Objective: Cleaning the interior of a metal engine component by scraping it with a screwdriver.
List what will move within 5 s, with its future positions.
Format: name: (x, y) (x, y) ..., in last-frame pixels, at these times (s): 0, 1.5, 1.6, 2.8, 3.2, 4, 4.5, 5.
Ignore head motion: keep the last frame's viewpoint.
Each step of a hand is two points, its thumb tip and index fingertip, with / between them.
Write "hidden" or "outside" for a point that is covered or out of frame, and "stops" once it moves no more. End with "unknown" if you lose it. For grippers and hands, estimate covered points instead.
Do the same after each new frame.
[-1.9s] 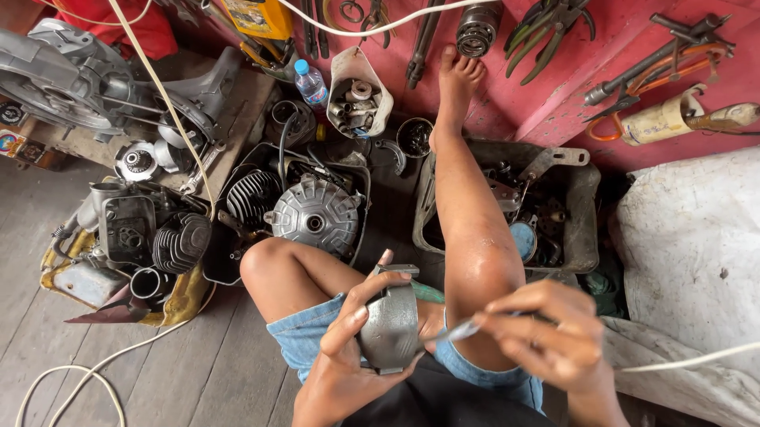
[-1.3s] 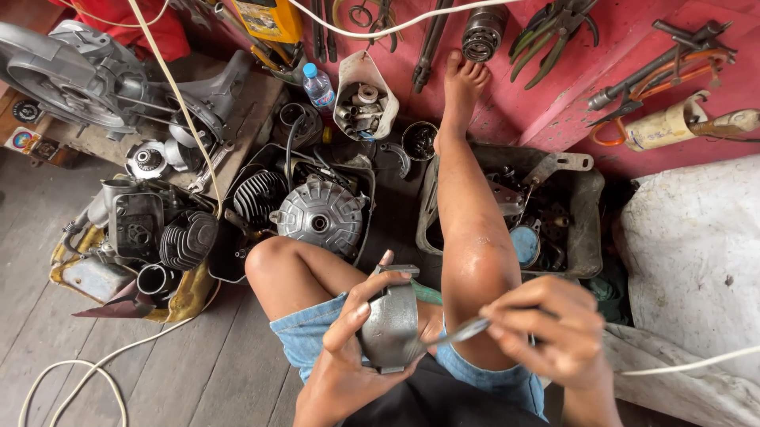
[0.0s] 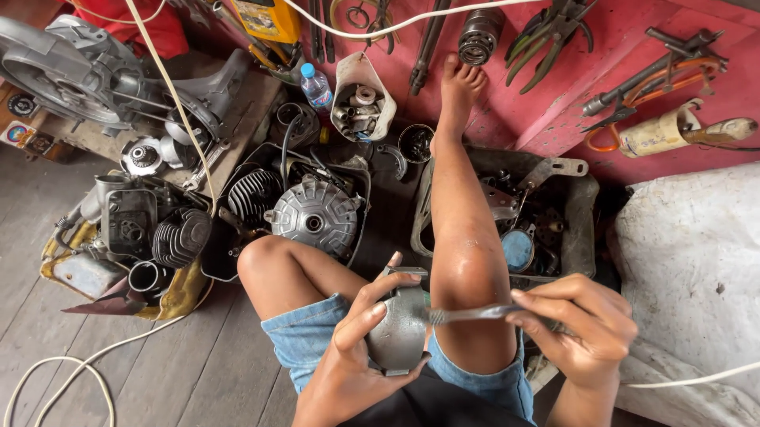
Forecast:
round gray metal engine cover: (398, 327) (388, 321) (390, 319) (412, 344) (422, 352) (450, 331) (456, 325) (458, 329)
gray toothbrush-like scrubbing tool: (493, 312) (472, 294) (438, 342) (491, 322) (490, 349) (511, 318) (496, 336) (530, 323)
left hand: (428, 353)/(385, 304) (419, 351)/(408, 291) (422, 351)/(403, 289) (441, 380)/(426, 315) (459, 391)/(439, 325) (484, 372)/(461, 314) (476, 373)/(471, 303) (477, 372)/(460, 279)
right hand: (495, 317)/(508, 299) (477, 301)/(485, 284) (447, 336)/(452, 323) (500, 331)/(509, 311) (490, 351)/(502, 327) (526, 304)/(533, 295) (526, 300)/(529, 321) (561, 289)/(562, 325)

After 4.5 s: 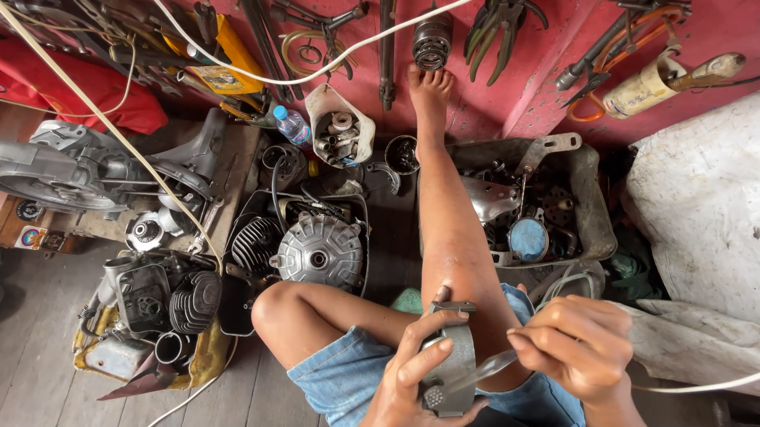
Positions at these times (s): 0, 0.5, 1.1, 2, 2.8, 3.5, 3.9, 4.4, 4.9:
round gray metal engine cover: (450, 362) (455, 363) (467, 367) (470, 351) (489, 321) (515, 322) (513, 316) (504, 312) (499, 307)
gray toothbrush-like scrubbing tool: (496, 363) (531, 340) (535, 339) (568, 317) (550, 337) (575, 330) (601, 292) (584, 318) (572, 323)
left hand: (485, 405)/(453, 343) (487, 402)/(443, 315) (483, 405)/(453, 310) (513, 388)/(462, 297) (534, 359)/(479, 293) (546, 362)/(522, 271) (535, 353)/(518, 261) (530, 350)/(509, 259) (522, 345)/(506, 254)
right hand: (518, 320)/(528, 340) (555, 299)/(564, 336) (559, 294)/(568, 325) (605, 268)/(614, 312) (588, 281)/(596, 311) (618, 277)/(628, 322) (645, 264)/(650, 308) (621, 265)/(636, 310) (607, 270)/(616, 307)

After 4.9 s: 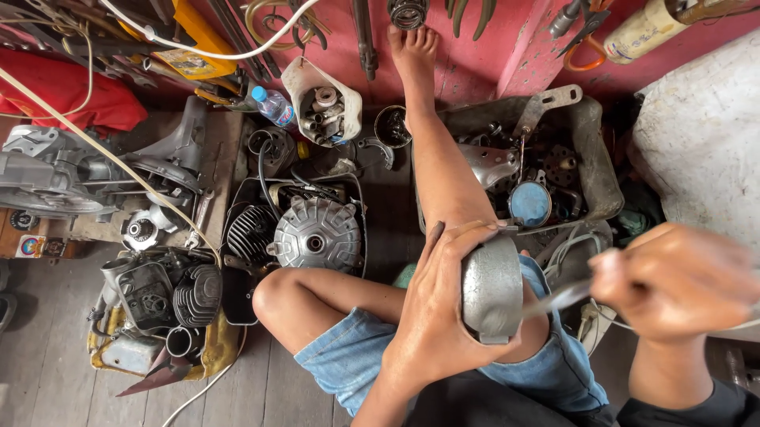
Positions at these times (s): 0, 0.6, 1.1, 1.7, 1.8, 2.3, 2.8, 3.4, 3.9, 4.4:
gray toothbrush-like scrubbing tool: (572, 293) (577, 280) (572, 281) (552, 304) (571, 282) (581, 276) (578, 293) (578, 285) (555, 299) (585, 261)
right hand: (608, 234)/(619, 272) (603, 237)/(620, 265) (599, 229)/(617, 260) (587, 241)/(604, 273) (607, 226)/(617, 260) (610, 231)/(628, 266) (618, 238)/(631, 274) (626, 229)/(635, 274) (599, 238)/(612, 275) (631, 224)/(635, 266)

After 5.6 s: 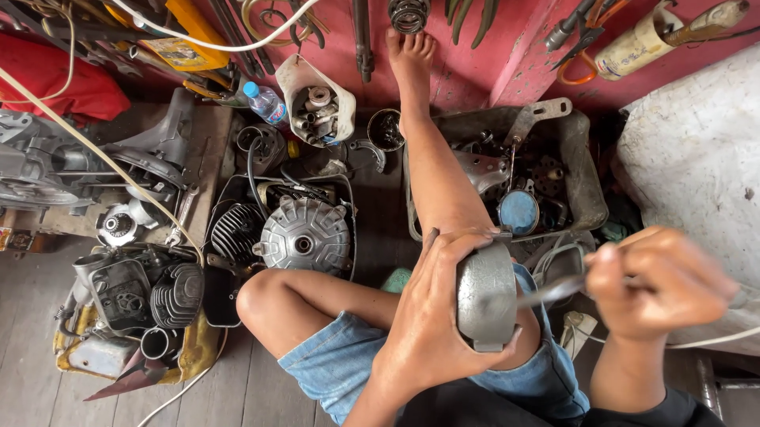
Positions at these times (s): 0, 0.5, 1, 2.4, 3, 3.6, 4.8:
gray toothbrush-like scrubbing tool: (564, 287) (570, 275) (538, 310) (542, 320) (566, 277) (573, 249) (570, 248)
right hand: (605, 239)/(609, 269) (613, 236)/(619, 272) (582, 254)/(584, 281) (589, 257)/(597, 288) (612, 229)/(618, 272) (619, 216)/(627, 258) (621, 212)/(628, 256)

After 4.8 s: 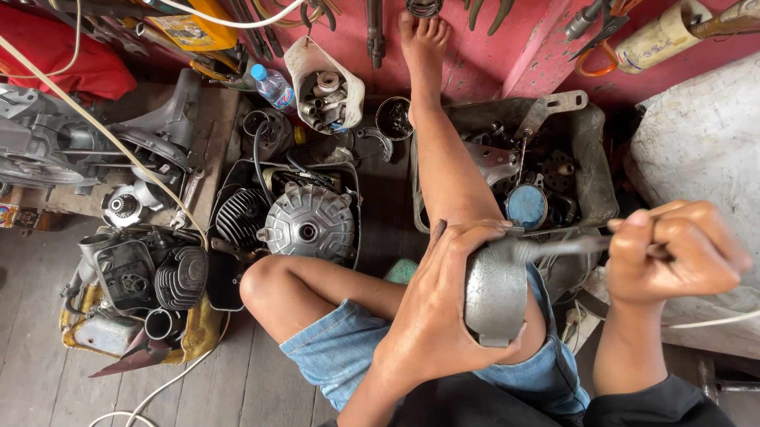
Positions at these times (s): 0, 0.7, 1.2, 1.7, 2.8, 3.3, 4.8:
gray toothbrush-like scrubbing tool: (582, 244) (548, 305) (559, 293) (572, 259) (566, 286) (543, 316) (573, 286)
right hand: (638, 209)/(641, 254) (597, 247)/(596, 275) (614, 242)/(615, 277) (621, 217)/(624, 260) (614, 237)/(620, 274) (587, 253)/(596, 287) (624, 233)/(630, 271)

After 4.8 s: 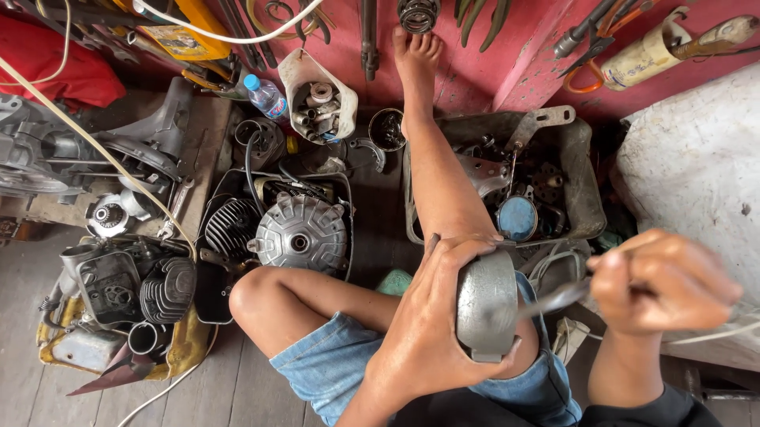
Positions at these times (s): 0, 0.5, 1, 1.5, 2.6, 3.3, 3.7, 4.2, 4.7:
gray toothbrush-like scrubbing tool: (565, 295) (580, 280) (568, 311) (575, 289) (555, 320) (559, 307) (565, 298) (553, 303) (579, 266)
right hand: (614, 244)/(620, 280) (619, 237)/(634, 279) (612, 252)/(625, 291) (613, 247)/(624, 288) (601, 256)/(610, 296) (596, 255)/(603, 290) (601, 251)/(614, 292) (589, 251)/(601, 292) (618, 232)/(622, 269)

